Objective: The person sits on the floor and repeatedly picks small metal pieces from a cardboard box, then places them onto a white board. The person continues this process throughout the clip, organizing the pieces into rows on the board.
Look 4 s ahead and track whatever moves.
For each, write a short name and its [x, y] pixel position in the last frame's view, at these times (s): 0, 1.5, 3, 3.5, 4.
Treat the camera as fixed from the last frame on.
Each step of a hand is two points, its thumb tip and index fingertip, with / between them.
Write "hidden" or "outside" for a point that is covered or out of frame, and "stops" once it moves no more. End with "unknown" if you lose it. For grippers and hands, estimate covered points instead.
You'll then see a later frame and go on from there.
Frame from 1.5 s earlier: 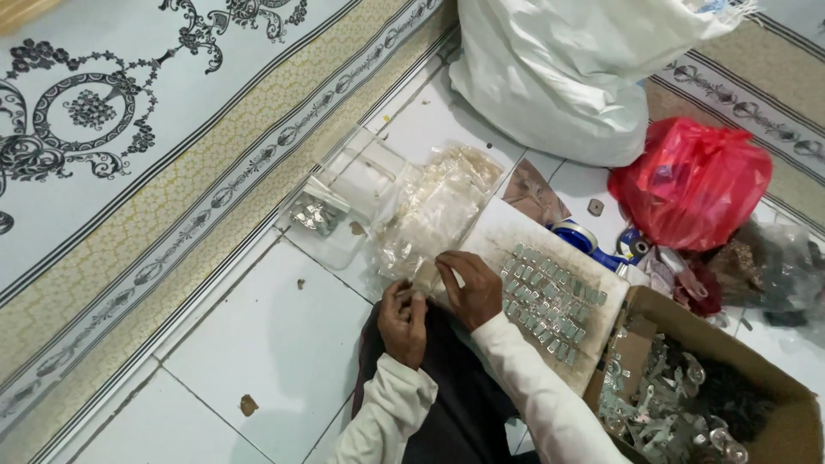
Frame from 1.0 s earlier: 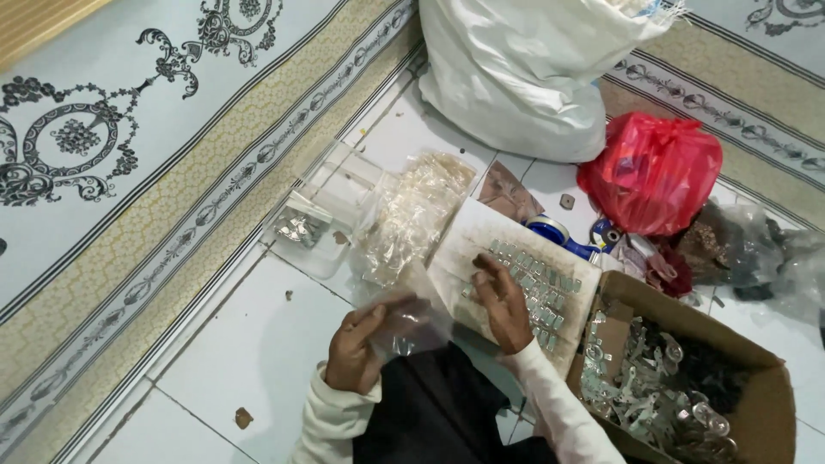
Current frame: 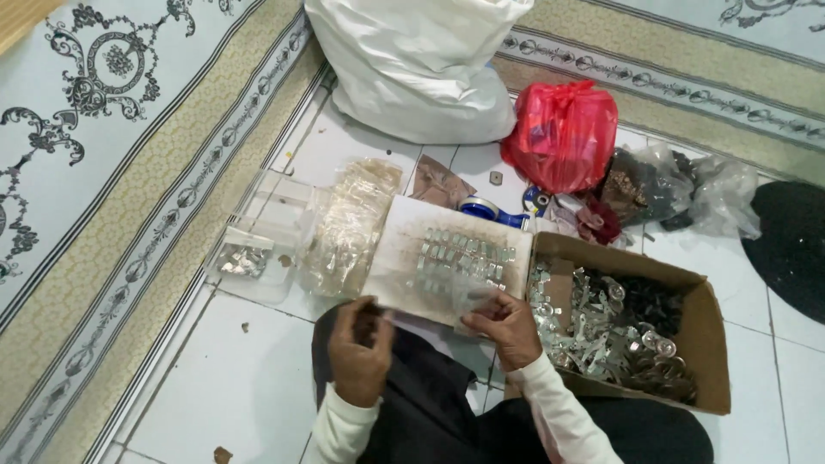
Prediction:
small clear plastic bag: [454, 291] [418, 303] [431, 266] stops
left hand: [389, 315]/[374, 298] [403, 310]/[404, 294] [427, 258]/[428, 256] [420, 252]/[418, 249] [418, 253]/[418, 249]
right hand: [461, 320]/[468, 298] [425, 318]/[426, 308] [514, 255]/[519, 250] [503, 252]/[510, 247] [510, 257]/[515, 250]

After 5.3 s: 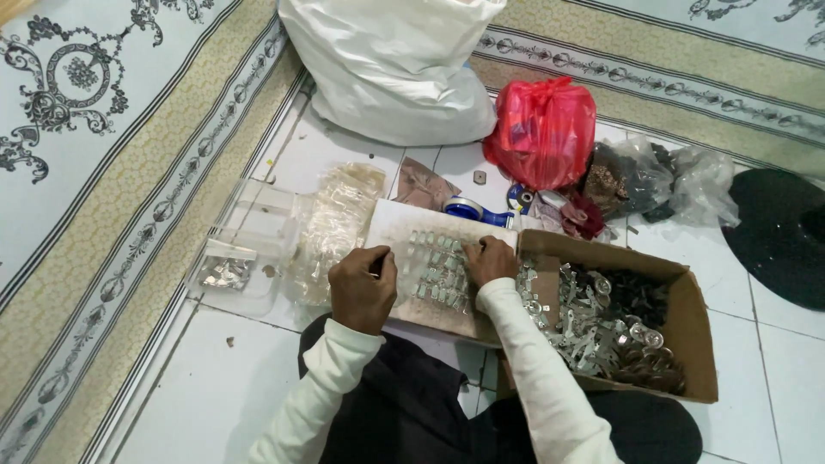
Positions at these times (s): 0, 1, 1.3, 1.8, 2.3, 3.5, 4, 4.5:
small clear plastic bag: [405, 268] [395, 271] [393, 271] [409, 273] [408, 269] [384, 273] stops
left hand: [389, 256]/[387, 250] [380, 260]/[379, 255] [378, 261]/[377, 254] [395, 260]/[393, 255] [392, 257]/[392, 250] [369, 263]/[369, 258] stops
right hand: [464, 247]/[480, 246] [470, 248]/[475, 246] [475, 250]/[479, 246] [465, 238]/[471, 218] [459, 232]/[452, 225] [466, 239]/[460, 230] [460, 249]/[455, 244] [460, 251]/[458, 245]

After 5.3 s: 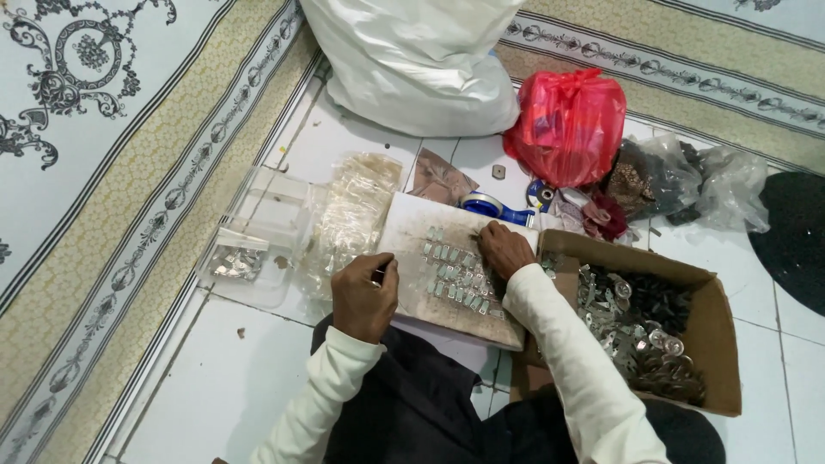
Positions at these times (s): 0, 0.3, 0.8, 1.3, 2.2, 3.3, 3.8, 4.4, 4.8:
stack of small silver metal plates: [478, 236] [467, 223] hidden hidden hidden hidden hidden hidden hidden
right hand: [481, 245]/[487, 240] [467, 231]/[472, 232] [424, 276]/[419, 267] [451, 235]/[430, 224] [459, 218]/[460, 215] [509, 271]/[498, 253] [488, 271]/[488, 260] [498, 264]/[501, 257] [500, 261]/[505, 245]

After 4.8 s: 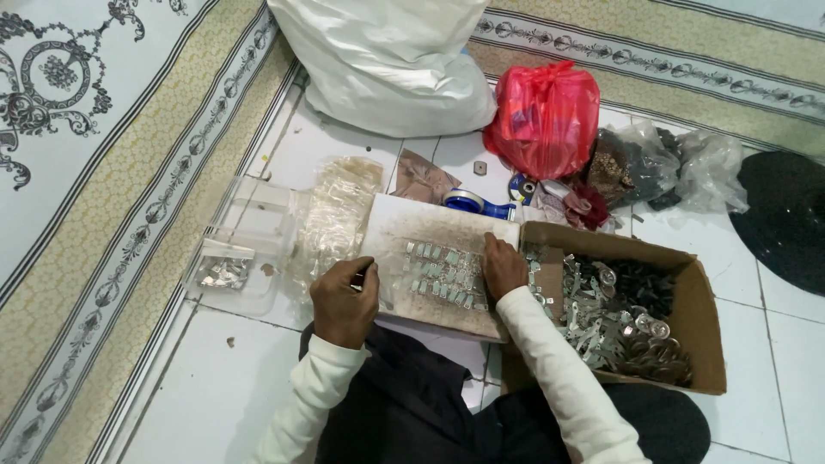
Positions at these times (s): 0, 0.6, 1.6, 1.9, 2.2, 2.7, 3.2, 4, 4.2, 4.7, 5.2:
stack of small silver metal plates: hidden hidden hidden [482, 249] [454, 255] [462, 253] [401, 276] hidden hidden hidden hidden
stack of small silver metal plates: hidden hidden hidden hidden hidden hidden hidden [432, 250] [443, 248] [448, 251] [393, 268]
right hand: [483, 256]/[486, 240] [477, 256]/[480, 246] [423, 268]/[408, 262] [474, 248]/[478, 242] [445, 258]/[462, 251] [459, 259]/[462, 252] [411, 274]/[404, 270] [423, 251]/[442, 244] [440, 253]/[450, 247] [447, 254]/[453, 250] [395, 273]/[396, 264]

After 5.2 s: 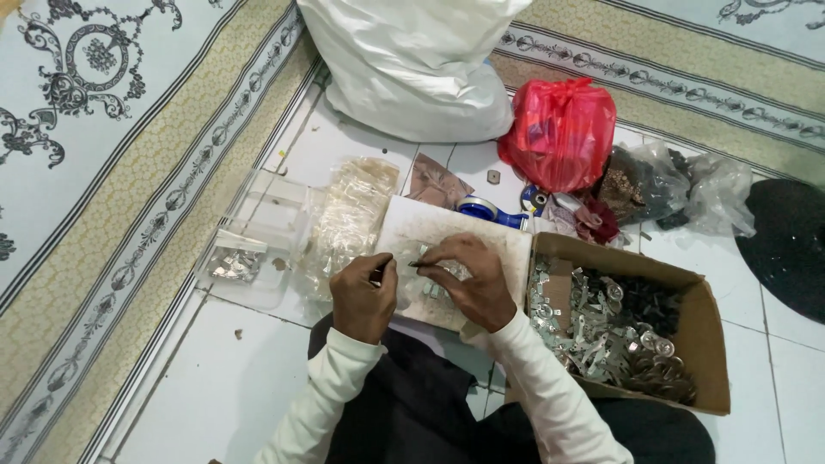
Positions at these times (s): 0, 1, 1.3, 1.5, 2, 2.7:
small clear plastic bag: [407, 277] [395, 276] [401, 277] [405, 277] [411, 274] [434, 279]
left hand: [390, 262]/[390, 256] [378, 261]/[378, 254] [384, 261]/[384, 255] [388, 260]/[388, 255] [393, 259]/[392, 253] [416, 263]/[418, 256]
right hand: [418, 270]/[421, 260] [437, 248]/[441, 234] [441, 250]/[441, 240] [450, 232]/[451, 226] [480, 247]/[477, 239] [487, 287]/[500, 282]

